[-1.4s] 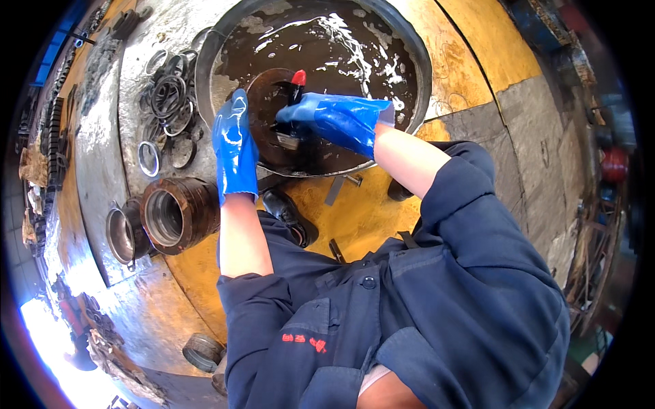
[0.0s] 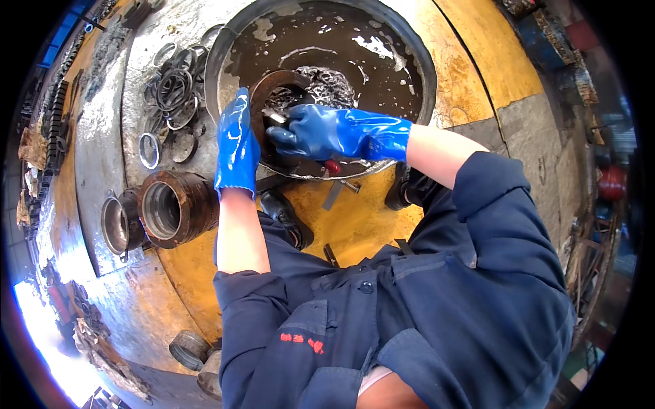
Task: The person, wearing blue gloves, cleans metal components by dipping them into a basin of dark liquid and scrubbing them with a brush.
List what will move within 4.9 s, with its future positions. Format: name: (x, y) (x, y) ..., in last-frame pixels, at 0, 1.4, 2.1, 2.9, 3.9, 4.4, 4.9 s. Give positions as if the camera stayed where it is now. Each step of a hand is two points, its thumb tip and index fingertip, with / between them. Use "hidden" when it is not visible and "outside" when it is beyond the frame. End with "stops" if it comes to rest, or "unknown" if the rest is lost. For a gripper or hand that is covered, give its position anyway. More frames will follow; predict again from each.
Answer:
paintbrush with red-tipped black handle: (299, 138) (314, 66) (354, 66) (361, 80) (356, 66) (348, 67) (356, 45)
large dark metal flange ring: (285, 121) (281, 118) (301, 112) (313, 109) (302, 111) (295, 113) (294, 113)
left hand: (243, 111)/(246, 92) (222, 96)/(246, 103) (300, 106)/(281, 84) (311, 118)/(288, 92) (296, 129)/(270, 95) (319, 95)/(309, 90) (290, 124)/(283, 105)
right hand: (284, 145)/(275, 129) (314, 64)/(306, 70) (348, 60)/(348, 75) (354, 72)/(353, 80) (350, 61)/(347, 73) (347, 73)/(346, 76) (345, 50)/(340, 62)

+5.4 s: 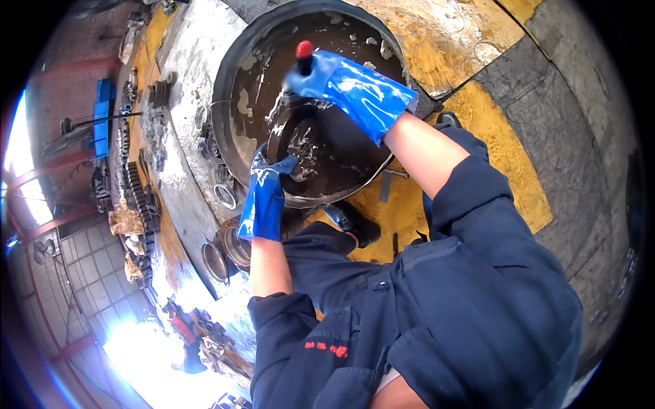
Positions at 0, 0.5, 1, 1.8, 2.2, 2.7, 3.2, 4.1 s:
paintbrush with red-tipped black handle: (303, 74) (318, 78) (295, 94) (302, 97) (292, 106) (311, 156) (318, 140) (307, 145)
left hand: (294, 159)/(285, 138) (291, 160)/(280, 141) (273, 155)/(268, 142) (274, 149)/(259, 144) (272, 145)/(260, 144) (252, 147)/(259, 138) (250, 150)/(258, 143) (250, 155)/(253, 145)
right hand: (283, 88)/(296, 89) (306, 75)/(317, 80) (287, 99)/(291, 106) (294, 100)/(294, 104) (285, 101)/(291, 111) (305, 156)/(297, 144) (321, 155)/(319, 143) (295, 154)/(304, 154)

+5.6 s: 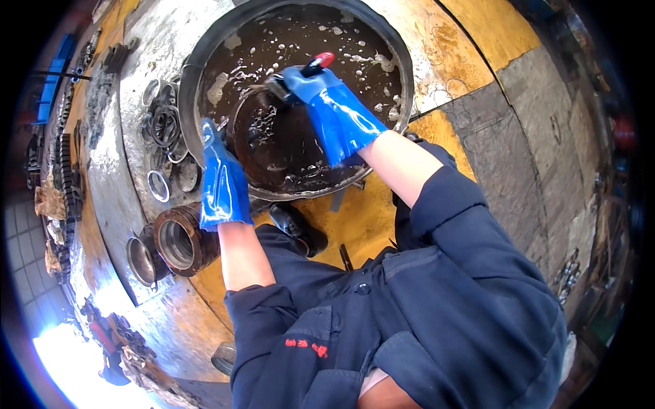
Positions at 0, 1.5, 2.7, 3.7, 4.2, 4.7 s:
paintbrush with red-tipped black handle: (295, 82) (322, 62) (326, 79) (318, 75) (276, 130) (290, 133)
left hand: (209, 115)/(234, 111) (285, 106)/(281, 102) (265, 155)/(249, 129) (249, 123)/(236, 118) (246, 116)/(238, 112) (264, 112)/(246, 105)
right hand: (293, 72)/(292, 86) (318, 62)/(318, 69) (322, 70)/(322, 76) (306, 72)/(311, 79) (285, 137)/(282, 128) (286, 141)/(280, 144)

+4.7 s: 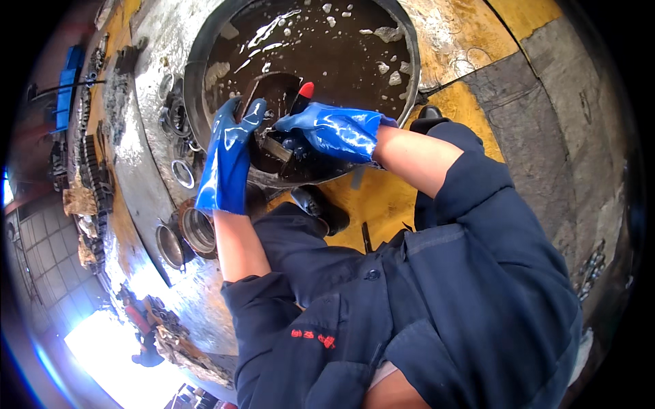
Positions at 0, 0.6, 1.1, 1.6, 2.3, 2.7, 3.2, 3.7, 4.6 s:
paintbrush with red-tipped black handle: (289, 123) (324, 27) (294, 49) (323, 61) (288, 106) (289, 123) (335, 44) (338, 16) (301, 85)
left hand: (262, 105)/(246, 98) (278, 113)/(271, 102) (272, 142)/(259, 115) (263, 132)/(251, 115) (255, 118)/(245, 110) (242, 136)/(232, 112) (255, 118)/(251, 115) (282, 132)/(276, 115) (240, 126)/(236, 105)
right hand: (284, 132)/(281, 134) (304, 23)/(310, 38) (285, 46)/(295, 60) (313, 62)/(323, 67) (293, 117)/(298, 109) (282, 112)/(279, 119) (329, 45)/(328, 50) (319, 14)/(320, 28) (298, 93)/(304, 94)

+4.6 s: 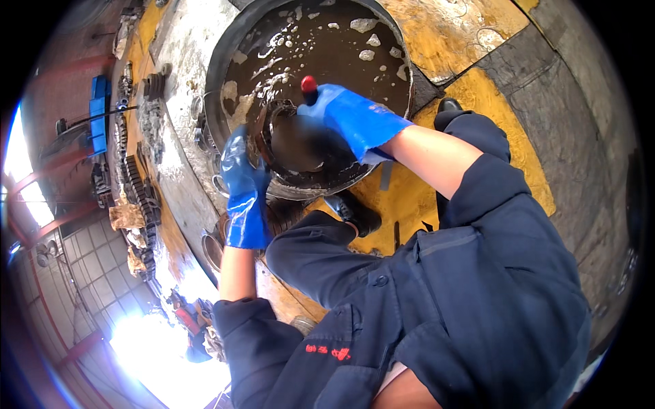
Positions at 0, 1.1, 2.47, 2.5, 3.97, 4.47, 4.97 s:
paintbrush with red-tipped black handle: (308, 102) (287, 84) (269, 96) (274, 91) (337, 144) (279, 143) (333, 152)
left hand: (262, 144)/(255, 127) (258, 183)/(246, 167) (257, 158)/(260, 146) (257, 159)/(259, 147) (254, 165)/(243, 146) (252, 168)/(241, 148) (253, 170)/(242, 149)
right hand: (304, 111)/(314, 109) (275, 91)/(286, 93) (256, 108)/(265, 113) (263, 101)/(273, 106) (336, 147)/(330, 145) (282, 143)/(283, 139) (331, 159)/(324, 156)

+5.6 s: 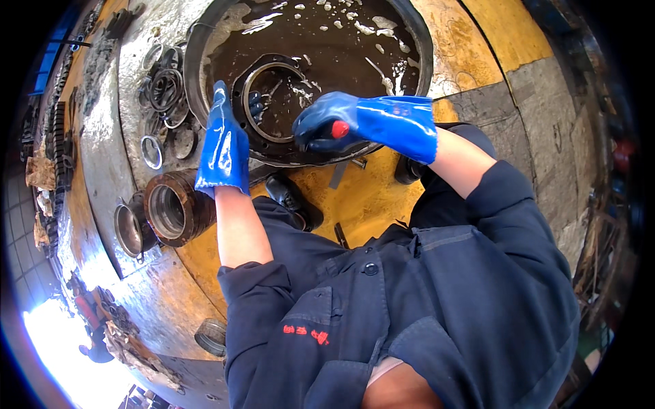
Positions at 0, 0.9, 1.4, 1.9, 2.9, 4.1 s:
paintbrush with red-tipped black handle: (319, 135) (305, 41) (333, 62) (350, 53) (325, 59) (308, 56)
large dark metal flange ring: (275, 103) (278, 104) (290, 98) (281, 107) (281, 97) (276, 106)
left hand: (224, 118)/(221, 89) (211, 93)/(233, 88) (272, 61)/(273, 70) (269, 70)/(282, 62) (269, 106)/(256, 92) (263, 110)/(253, 90)
right hand: (315, 141)/(306, 141) (285, 37)/(285, 49) (325, 60)/(328, 68) (338, 55)/(335, 66) (317, 49)/(317, 62) (295, 58)/(284, 63)

